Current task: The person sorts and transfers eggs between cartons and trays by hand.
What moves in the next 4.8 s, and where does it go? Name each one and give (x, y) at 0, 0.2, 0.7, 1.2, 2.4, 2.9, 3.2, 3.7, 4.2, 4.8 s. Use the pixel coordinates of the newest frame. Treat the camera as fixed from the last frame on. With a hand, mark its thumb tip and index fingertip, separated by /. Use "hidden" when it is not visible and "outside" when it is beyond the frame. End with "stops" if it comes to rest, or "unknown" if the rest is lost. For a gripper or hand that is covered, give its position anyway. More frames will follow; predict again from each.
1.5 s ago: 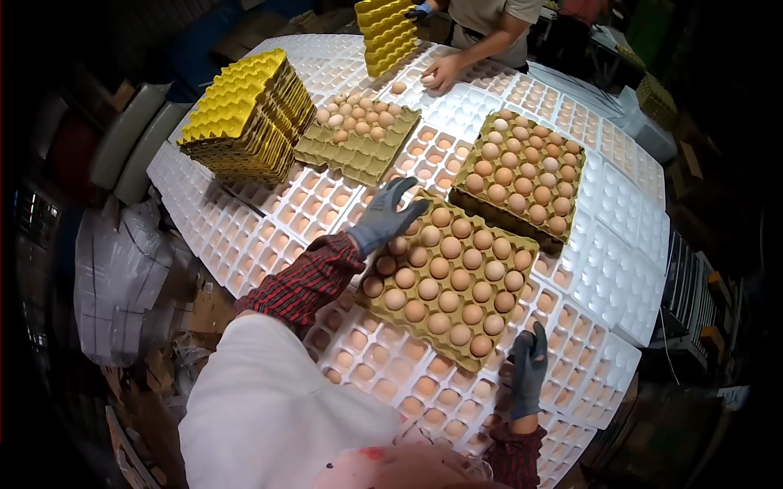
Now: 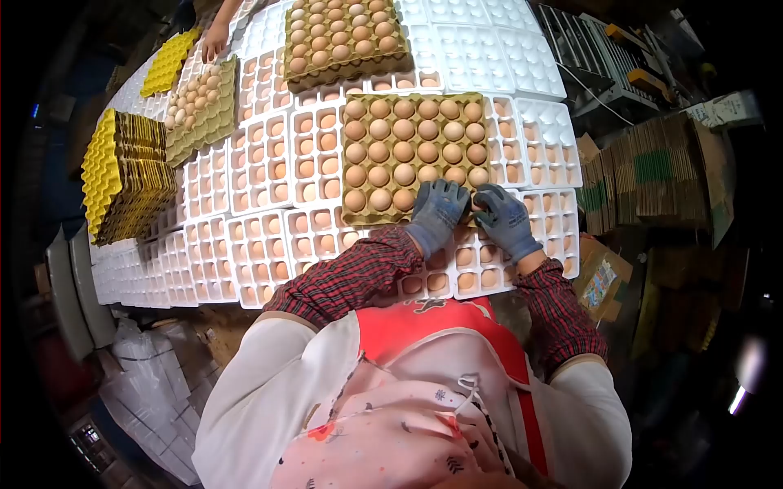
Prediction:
handful of brown eggs: hidden (440, 176) (449, 151) (501, 125) hidden hidden hidden hidden hidden hidden
handful of brown eggs: (478, 204) (510, 182) (486, 152) (558, 132) (519, 126) hidden hidden hidden hidden hidden
handful of brown eggs: hidden hidden hidden hidden hidden (433, 174) (398, 159) (418, 146) (426, 105) (454, 58)
handful of brown eggs: hidden hidden hidden hidden hidden (479, 122) (467, 119) (474, 110) (508, 89) (504, 58)
left hand: (460, 214)/(463, 198) (458, 194)/(451, 175) (450, 159)/(455, 137) (509, 137)/(500, 116) (480, 178)/(475, 168) (431, 184)/(433, 174) (424, 173)/(423, 165) (424, 156)/(428, 140) (441, 105)/(441, 96) (461, 64)/(460, 55)
right hand: (481, 210)/(481, 190) (500, 183)/(497, 169) (494, 157)/(494, 137) (548, 138)/(556, 128) (514, 126)/(515, 107) (469, 125)/(468, 111) (466, 124)/(462, 107) (477, 113)/(477, 106) (505, 88)/(495, 83) (492, 58)/(496, 49)

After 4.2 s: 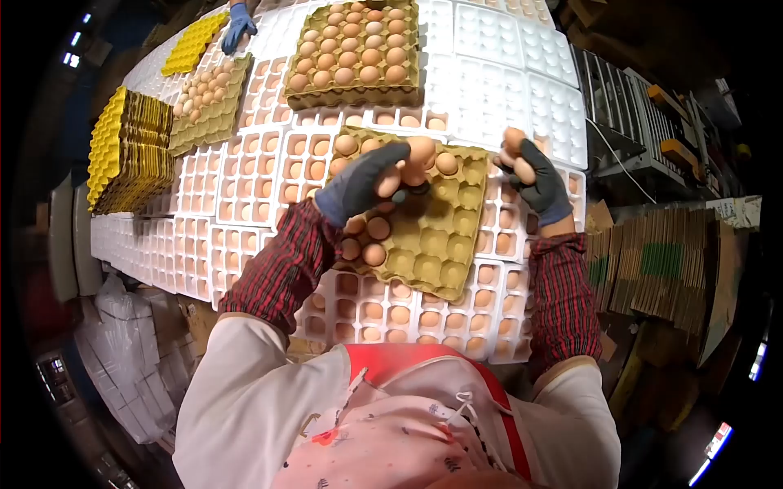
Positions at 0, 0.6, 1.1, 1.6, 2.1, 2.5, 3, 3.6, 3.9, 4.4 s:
handful of brown eggs: (406, 166) (469, 101) hidden hidden hidden hidden hidden hidden hidden hidden
handful of brown eggs: (516, 154) (526, 109) hidden hidden hidden hidden hidden hidden hidden hidden
handful of brown eggs: hidden hidden hidden (413, 179) (394, 177) (290, 168) (288, 208) (191, 119) (241, 168) hidden
handful of brown eggs: hidden hidden hidden (450, 160) (438, 146) (409, 142) (308, 170) (382, 236) (424, 277) (373, 240)
left hand: (420, 171)/(429, 156) (475, 109)/(477, 98) (495, 103)/(494, 91) (411, 186)/(410, 171) (394, 190)/(395, 173) (283, 166)/(302, 149) (282, 197)/(306, 193) (211, 113)/(196, 109) (238, 160)/(252, 148) (341, 252)/(347, 241)
right hand: (512, 154)/(504, 143) (513, 108)/(521, 97) (512, 116)/(518, 101) (446, 171)/(449, 147) (430, 148)/(435, 130) (398, 156)/(401, 145) (303, 185)/(307, 162) (375, 234)/(384, 216) (401, 275)/(414, 250) (373, 261)/(376, 248)

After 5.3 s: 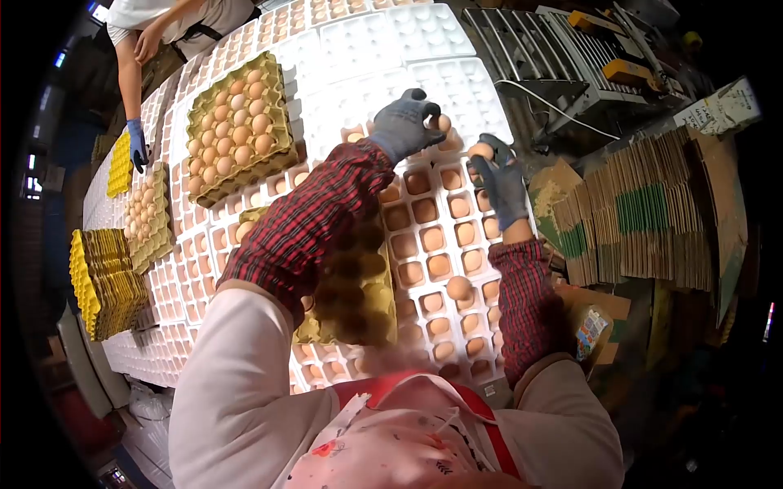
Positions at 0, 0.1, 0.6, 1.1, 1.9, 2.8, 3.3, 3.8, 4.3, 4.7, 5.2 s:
handful of brown eggs: (482, 154) (481, 131) hidden hidden hidden hidden hidden hidden hidden hidden hidden
brown egg: (459, 289) (459, 289) (459, 289) (436, 255) hidden hidden hidden hidden hidden hidden hidden
handful of brown eggs: hidden hidden hidden hidden (258, 332) (246, 285) (281, 173) hidden hidden hidden hidden
handful of brown eggs: hidden hidden hidden hidden (292, 303) (270, 253) (387, 126) hidden hidden hidden hidden
handful of brown eggs: hidden hidden hidden hidden hidden hidden hidden hidden hidden (252, 279) (235, 241)
handful of brown eggs: hidden hidden hidden hidden hidden hidden hidden hidden hidden (261, 256) (257, 227)
left hand: (439, 137)/(434, 120) (443, 123)/(441, 111) (503, 100)/(504, 91) (408, 124)/(411, 110) (264, 343)/(255, 316) (249, 311)/(250, 293) (270, 165)/(294, 160) (359, 94)/(358, 79) (314, 149)/(322, 135) (253, 294)/(252, 275) (247, 265)/(244, 254)
right hand: (472, 159)/(475, 142) (474, 136)/(480, 119) (486, 171)/(491, 154) (436, 264)/(436, 243) (296, 319)/(286, 295) (277, 278)/(274, 265) (376, 116)/(382, 114) (374, 78)/(383, 64) (381, 85)/(381, 68) (268, 271)/(258, 250) (257, 232)/(253, 215)

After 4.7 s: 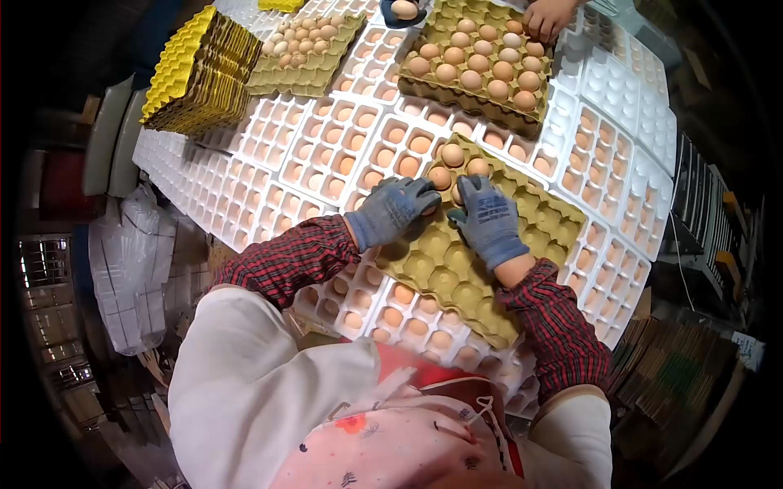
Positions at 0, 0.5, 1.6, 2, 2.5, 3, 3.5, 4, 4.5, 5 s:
olive pulp egg tray: (480, 238) (480, 238) (480, 238) (480, 238) (486, 242) (447, 243) (420, 243) stops
handful of brown eggs: (429, 202) (443, 155) (640, 184) hidden hidden hidden hidden hidden hidden hidden
handful of brown eggs: (462, 192) (478, 164) (659, 185) hidden hidden hidden hidden hidden hidden hidden
handful of brown eggs: hidden hidden hidden hidden hidden hidden hidden (331, 34) (338, 21) (305, 16)
left hand: (415, 215)/(434, 200) (434, 185)/(442, 174) (641, 193)/(643, 176) (661, 183)/(663, 162) (490, 187)/(486, 162) (352, 239)/(351, 208) (284, 67)/(287, 57) (262, 52)/(264, 46) (288, 28)/(284, 27) (264, 23)/(267, 22)
right hand: (457, 210)/(465, 184) (476, 168)/(481, 150) (653, 182)/(668, 176) (654, 191)/(666, 187) (643, 204)/(656, 192) (506, 276)/(537, 250) (281, 85)/(282, 64) (323, 30)/(330, 25) (333, 15)/(343, 8) (294, 21)/(305, 12)

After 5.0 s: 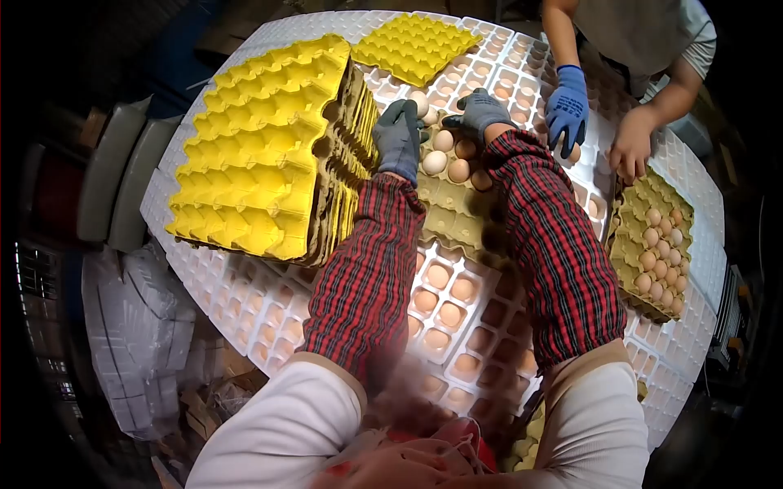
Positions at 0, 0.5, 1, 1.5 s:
handful of pale eggs: hidden hidden (560, 215) outside
handful of brown eggs: (470, 116) (512, 129) (599, 431) outside
left hand: (419, 109)/(412, 103) (443, 108)/(414, 100) (577, 189)/(568, 194) outside
right hand: (455, 119)/(465, 106) (506, 120)/(503, 118) (623, 434)/(611, 412) outside

